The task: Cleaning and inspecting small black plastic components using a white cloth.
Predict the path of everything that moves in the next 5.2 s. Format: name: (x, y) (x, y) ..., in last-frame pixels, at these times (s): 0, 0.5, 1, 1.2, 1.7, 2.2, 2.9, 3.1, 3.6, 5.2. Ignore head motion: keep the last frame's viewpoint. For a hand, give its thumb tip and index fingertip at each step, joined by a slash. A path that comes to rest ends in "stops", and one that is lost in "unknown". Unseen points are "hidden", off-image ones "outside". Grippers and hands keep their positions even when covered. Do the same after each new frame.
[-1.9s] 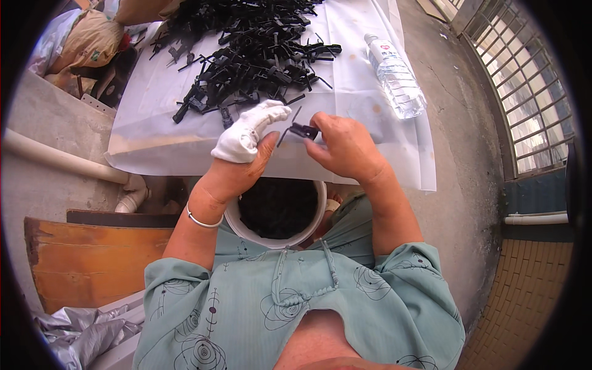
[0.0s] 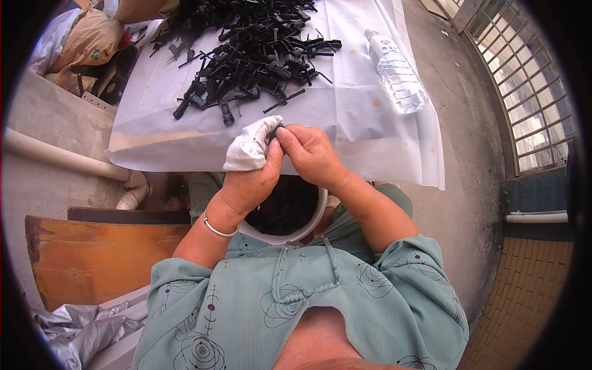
small metal trimming knife: hidden (297, 136) hidden hidden hidden hidden (290, 134) (289, 128) hidden (291, 114)
black plastic component: (275, 132) (262, 130) (269, 136) (263, 140) hidden hidden hidden hidden hidden hidden
black plastic component: (278, 94) (278, 94) (278, 94) (278, 94) (268, 115) (272, 125) (251, 123) (267, 135) (259, 136) hidden
left hand: (276, 143)/(278, 123) (266, 133)/(269, 114) (274, 142)/(279, 127) (269, 147)/(272, 131) (266, 125)/(256, 111) (276, 137)/(277, 120) (263, 130)/(262, 111) (269, 142)/(276, 122) (265, 144)/(270, 127) (273, 140)/(277, 125)
right hand: (279, 133)/(280, 147) (287, 141)/(289, 133) (277, 137)/(284, 144) (274, 136)/(280, 142) (289, 134)/(292, 132) (280, 125)/(285, 132) (286, 142)/(285, 132) (281, 139)/(284, 131) (267, 136)/(274, 142) (279, 128)/(289, 126)

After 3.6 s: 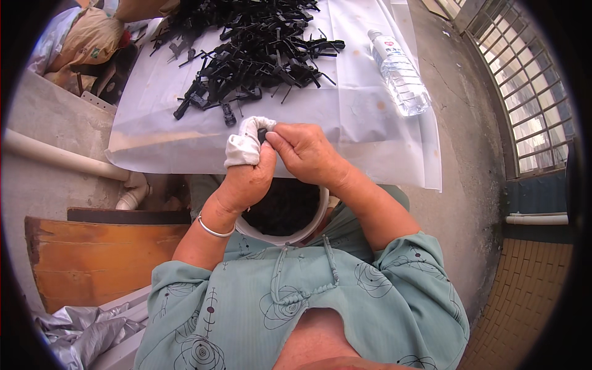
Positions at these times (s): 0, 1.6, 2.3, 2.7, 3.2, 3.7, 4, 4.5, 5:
small metal trimming knife: hidden (295, 114) (293, 126) (292, 133) (284, 128) (307, 106) (318, 96) (291, 135) (292, 137)
black plastic component: hidden (282, 132) (270, 132) (255, 123) (269, 131) (270, 137) hidden hidden hidden
black plastic component: hidden (298, 81) (298, 81) (298, 81) (298, 81) (298, 81) (299, 84) (279, 120) (281, 127)
left hand: (268, 144)/(273, 127) (276, 140)/(281, 125) (275, 143)/(272, 121) (258, 124)/(259, 110) (275, 140)/(281, 121) (272, 146)/(276, 126) (276, 134)/(279, 120) (275, 126)/(276, 110) (283, 140)/(282, 122)
right hand: (270, 136)/(277, 142) (282, 128)/(292, 126) (274, 130)/(276, 145) (287, 139)/(290, 133) (280, 136)/(288, 142) (282, 125)/(289, 133) (315, 96)/(325, 103) (281, 136)/(294, 134) (286, 128)/(293, 137)

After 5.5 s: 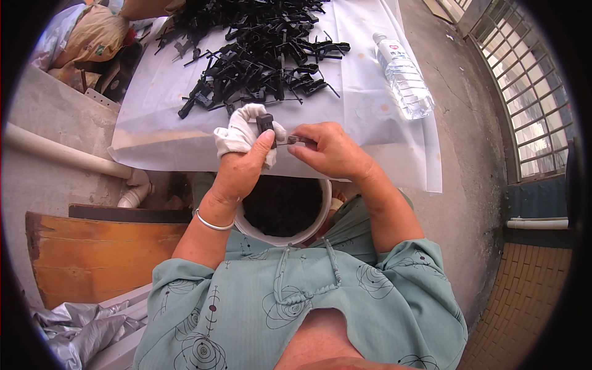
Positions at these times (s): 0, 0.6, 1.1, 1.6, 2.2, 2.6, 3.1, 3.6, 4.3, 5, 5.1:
small metal trimming knife: (297, 140) hidden hidden hidden hidden hidden (299, 133) (286, 131) hidden hidden hidden
black plastic component: (265, 126) (275, 134) hidden hidden hidden hidden hidden hidden hidden hidden hidden
black plastic component: hidden hidden hidden (282, 107) (283, 124) (280, 128) (271, 129) (272, 131) (256, 135) (259, 139) (270, 149)
left hand: (271, 130)/(268, 115) (277, 142)/(282, 124) (280, 148)/(282, 127) (278, 115)/(272, 90) (286, 137)/(284, 119) (282, 136)/(280, 116) (270, 132)/(279, 112) (275, 141)/(283, 124) (262, 141)/(264, 126) (264, 147)/(266, 129) (268, 149)/(270, 130)
right hand: (295, 139)/(296, 137) (284, 139)/(289, 144) (304, 105)/(312, 102) (305, 137)/(307, 134) (291, 128)/(296, 138) (285, 128)/(290, 140) (291, 142)/(291, 134) (286, 137)/(293, 144) (263, 136)/(266, 146) (270, 135)/(280, 143) (289, 116)/(298, 120)

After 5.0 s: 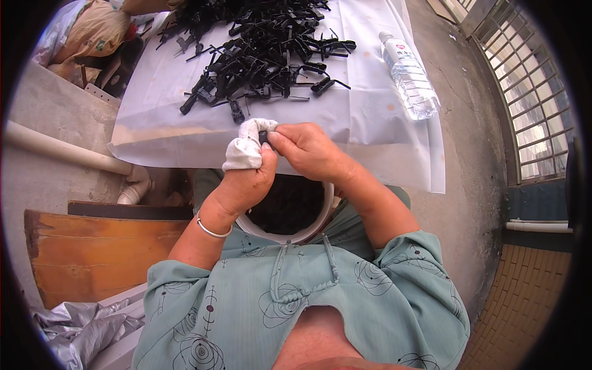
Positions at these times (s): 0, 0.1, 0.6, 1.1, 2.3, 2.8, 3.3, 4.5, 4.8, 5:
small metal trimming knife: hidden hidden hidden hidden hidden (327, 88) (336, 97) hidden hidden hidden
black plastic component: (264, 137) (275, 147) hidden hidden hidden hidden hidden hidden hidden hidden
black plastic component: hidden hidden (288, 121) (290, 123) (284, 130) (273, 132) hidden hidden hidden hidden
black plastic component: (322, 86) (322, 86) (322, 86) (322, 86) (322, 86) (321, 87) (342, 102) (285, 128) (278, 133) (270, 133)
left hand: (268, 145)/(271, 126) (273, 147)/(275, 127) (285, 125)/(281, 109) (293, 135)/(294, 118) (284, 136)/(290, 120) (278, 136)/(286, 121) (275, 138)/(286, 127) (286, 139)/(286, 118) (277, 140)/(278, 120) (272, 140)/(272, 121)
right hand: (275, 132)/(285, 141) (294, 114)/(303, 118) (296, 142)/(303, 141) (294, 123)/(303, 132) (289, 131)/(295, 136) (319, 92)/(324, 88) (325, 102)/(326, 97) (290, 128)/(296, 135) (283, 131)/(286, 144) (273, 130)/(274, 145)

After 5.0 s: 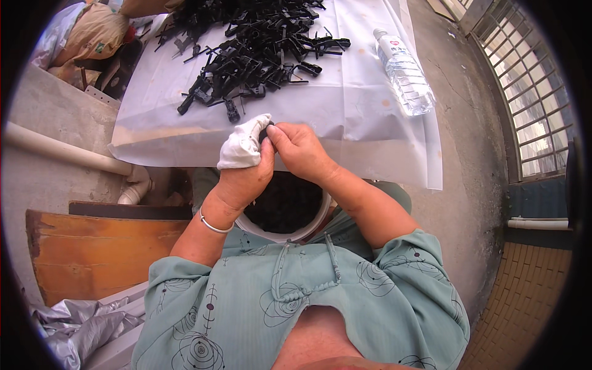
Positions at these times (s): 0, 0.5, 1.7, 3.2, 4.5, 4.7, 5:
black plastic component: (265, 131) (224, 138) hidden hidden hidden hidden hidden
black plastic component: (232, 110) (232, 110) (245, 118) (233, 137) (228, 140) (224, 141) hidden
left hand: (267, 138)/(267, 119) (229, 139)/(229, 120) (220, 142)/(223, 124) (238, 143)/(237, 125) (238, 146)/(240, 129) (239, 146)/(237, 128) (247, 146)/(246, 126)
right hand: (268, 129)/(270, 143) (255, 148)/(256, 140) (251, 127)/(262, 114) (239, 132)/(241, 147) (237, 139)/(248, 147) (236, 135)/(247, 142) (268, 98)/(276, 98)

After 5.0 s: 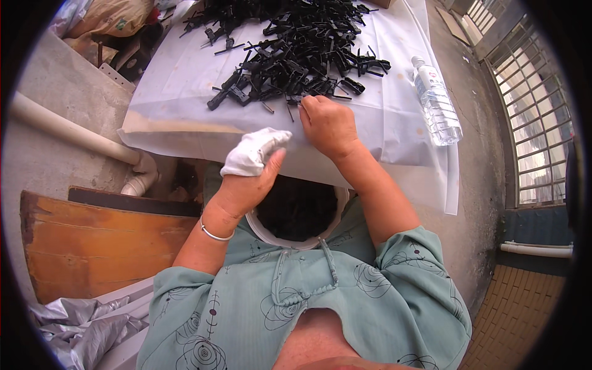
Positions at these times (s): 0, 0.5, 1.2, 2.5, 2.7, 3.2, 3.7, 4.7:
small metal trimming knife: hidden (304, 122) (294, 120) (292, 118) (301, 125) (308, 128) (304, 134) (296, 145)
black plastic component: (298, 100) (288, 135) (285, 130) hidden hidden hidden hidden hidden
black plastic component: hidden (300, 100) (300, 100) (300, 100) (293, 109) (296, 142) (284, 136) (263, 134)
left hand: (282, 153)/(283, 132) (284, 135)/(289, 118) (287, 136)/(284, 114) (280, 152)/(283, 132) (262, 132)/(274, 129) (287, 139)/(290, 120) (285, 144)/(283, 122) (270, 138)/(266, 119)
right hand: (304, 107)/(311, 109) (290, 128)/(296, 131) (289, 130)/(289, 139) (292, 121)/(301, 120) (298, 126)/(305, 123) (289, 136)/(301, 132) (287, 137)/(290, 151) (294, 150)/(294, 145)

